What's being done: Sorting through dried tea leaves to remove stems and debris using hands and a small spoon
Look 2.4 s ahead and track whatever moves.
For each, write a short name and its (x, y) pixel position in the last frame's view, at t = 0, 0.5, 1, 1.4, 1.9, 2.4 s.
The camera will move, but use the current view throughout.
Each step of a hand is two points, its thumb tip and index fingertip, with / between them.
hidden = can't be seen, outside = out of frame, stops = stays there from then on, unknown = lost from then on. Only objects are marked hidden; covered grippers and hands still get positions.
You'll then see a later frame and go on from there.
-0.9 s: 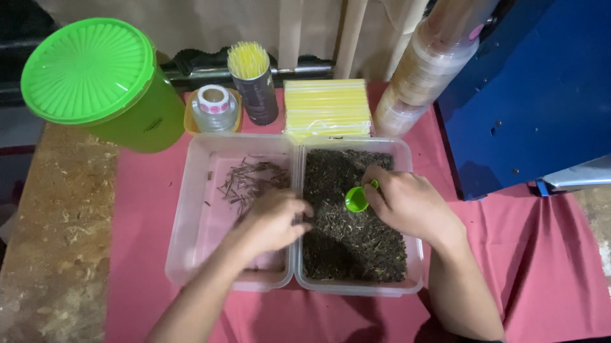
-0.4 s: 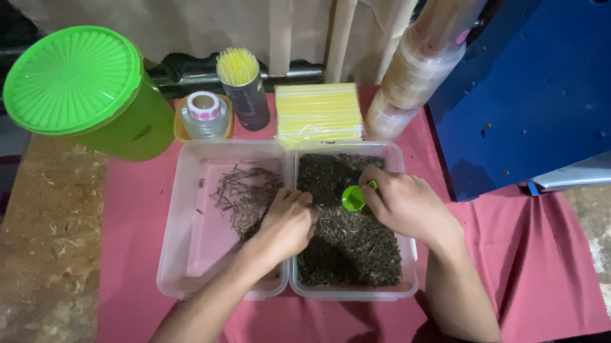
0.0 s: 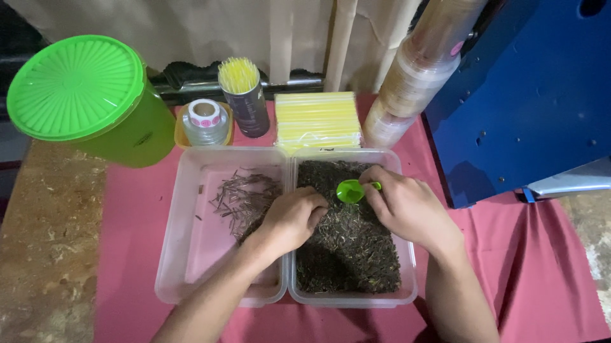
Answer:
small green plastic spoon: (352, 191) (355, 187) (377, 212) (367, 207) (370, 192) (352, 203)
left hand: (325, 209)/(325, 211) (310, 206)/(313, 202) (278, 208)/(275, 208) (309, 184)/(305, 187) (311, 181)/(305, 190) (313, 189)/(304, 192)
right hand: (365, 187)/(365, 184) (369, 184)/(368, 182) (378, 194)/(382, 194) (366, 182)/(370, 185) (376, 181)/(381, 176) (355, 186)/(353, 186)

